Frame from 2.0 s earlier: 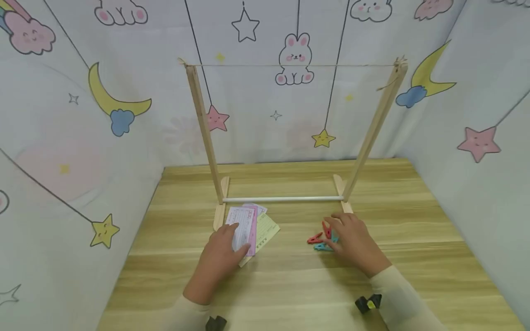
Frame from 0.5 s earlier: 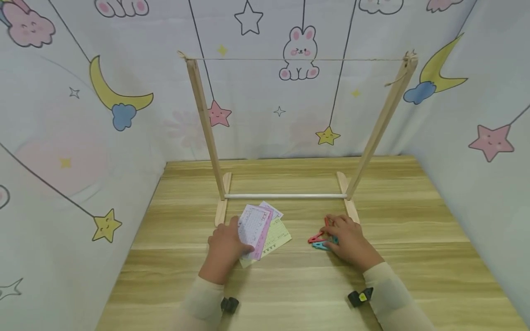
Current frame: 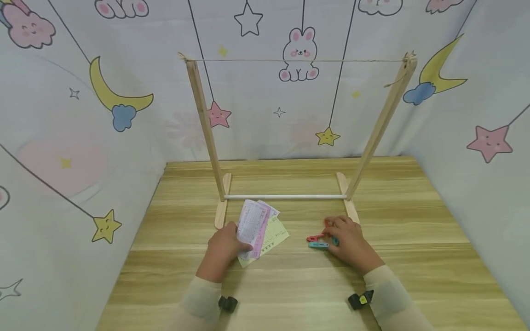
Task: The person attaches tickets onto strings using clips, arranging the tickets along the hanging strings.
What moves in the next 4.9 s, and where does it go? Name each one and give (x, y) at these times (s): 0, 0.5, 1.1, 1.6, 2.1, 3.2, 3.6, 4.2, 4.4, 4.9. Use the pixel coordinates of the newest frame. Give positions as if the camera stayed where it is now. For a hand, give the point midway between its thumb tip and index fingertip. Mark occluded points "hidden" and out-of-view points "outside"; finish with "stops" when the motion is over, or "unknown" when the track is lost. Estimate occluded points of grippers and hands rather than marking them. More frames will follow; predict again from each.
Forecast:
white paper ticket: (250, 223) (251, 223) (250, 219) (249, 217) (250, 217) (224, 136) (228, 111) (225, 106) stops
blue clothespin: (319, 245) (318, 244) (320, 247) (315, 251) (317, 253) (329, 142) (270, 63) (219, 47) (219, 54) (211, 59)
left hand: (241, 238) (237, 234) (232, 228) (233, 228) (235, 226) (219, 154) (223, 131) (220, 126) stops
right hand: (318, 237) (318, 237) (312, 246) (311, 248) (316, 251) (331, 145) (276, 59) (222, 37) (221, 43) (214, 49)

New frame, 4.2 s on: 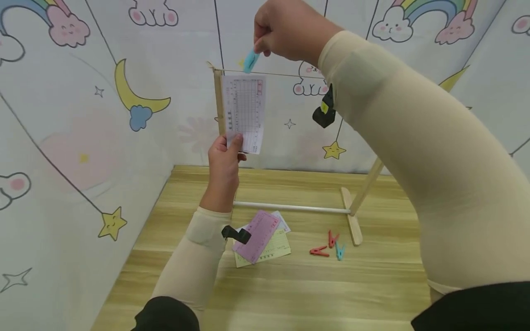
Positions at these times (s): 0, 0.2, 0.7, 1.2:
blue clothespin: (251, 61) (250, 67) (243, 71) (240, 71)
right hand: (252, 51) (250, 56) (243, 62) (236, 60)

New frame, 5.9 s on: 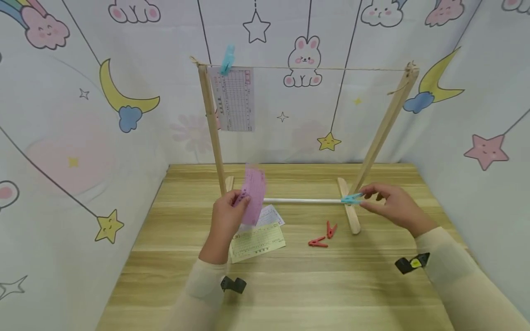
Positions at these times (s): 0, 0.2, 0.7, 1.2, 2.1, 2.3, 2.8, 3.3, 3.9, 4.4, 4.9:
pink paper ticket: (253, 197) (253, 171) (267, 131) (272, 115) (270, 104) (269, 103) (267, 105) (271, 106) (279, 101) stops
blue clothespin: (351, 200) (355, 176) (338, 109) (298, 60) (273, 62) stops
left hand: (245, 196) (243, 178) (254, 138) (261, 123) (259, 111) (259, 110) (258, 111) (257, 114) (244, 146) (254, 225) (253, 236)
right hand: (353, 198) (357, 175) (342, 108) (301, 54) (273, 52) (271, 56) (269, 57) (280, 45) (354, 108) (348, 212) (327, 223)

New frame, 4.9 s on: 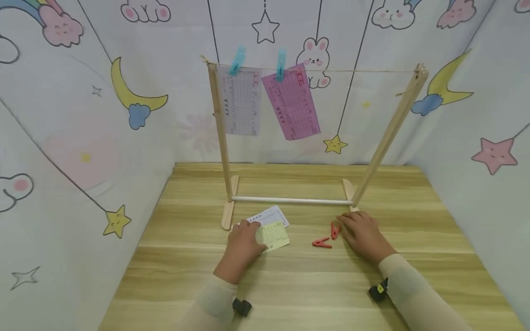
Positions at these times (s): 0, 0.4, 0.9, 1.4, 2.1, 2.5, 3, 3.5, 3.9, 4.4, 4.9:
yellow paper ticket: (272, 237) (273, 236) (271, 236) (268, 237) (274, 220) (300, 184) (328, 132) (329, 116) (326, 113) stops
red clothespin: (335, 231) (334, 231) (334, 229) (337, 226) (355, 199) (381, 141) (371, 75) (349, 61) (338, 65) (333, 70) (333, 67)
left hand: (258, 234) (259, 236) (260, 236) (256, 227) (262, 209) (285, 175) (310, 129) (312, 115) (309, 113) stops
right hand: (333, 223) (327, 223) (332, 227) (334, 224) (355, 200) (382, 142) (380, 75) (357, 58) (344, 58) (336, 63) (334, 67)

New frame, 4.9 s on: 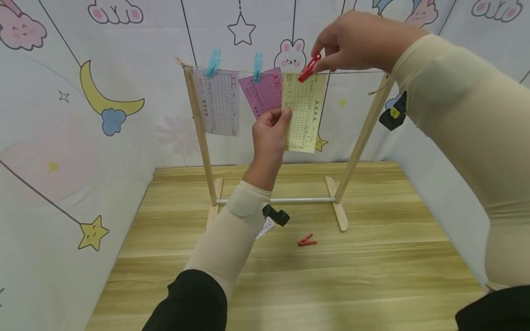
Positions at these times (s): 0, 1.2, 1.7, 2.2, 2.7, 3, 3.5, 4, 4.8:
yellow paper ticket: (303, 112) (315, 103) stops
white paper ticket: (266, 227) (266, 227) (266, 227) (257, 225) (259, 227) (255, 235) (253, 232) (256, 238) (297, 197)
red clothespin: (307, 241) (307, 241) (307, 241) (307, 241) (306, 240) (307, 241) (308, 238) (309, 234) (346, 191)
left hand: (286, 112) (271, 123) (250, 190) (247, 224) (246, 224) (245, 225) (240, 219) (242, 220) (277, 189)
right hand: (309, 67) (366, 119) (337, 214) (307, 234) (306, 238) (306, 240) (307, 237) (308, 233) (345, 190)

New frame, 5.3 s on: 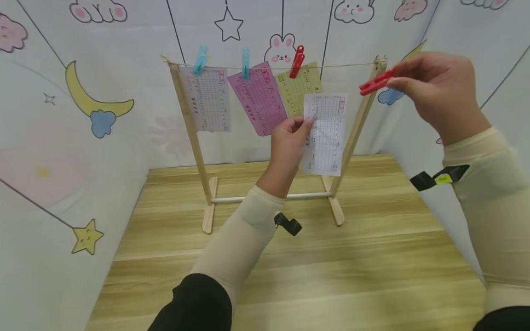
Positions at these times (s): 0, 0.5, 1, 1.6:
white paper ticket: (324, 134) (340, 113) stops
red clothespin: (377, 83) (354, 54) (347, 62) (347, 64)
left hand: (308, 122) (324, 101) stops
right hand: (381, 81) (360, 47) (349, 51) (346, 59)

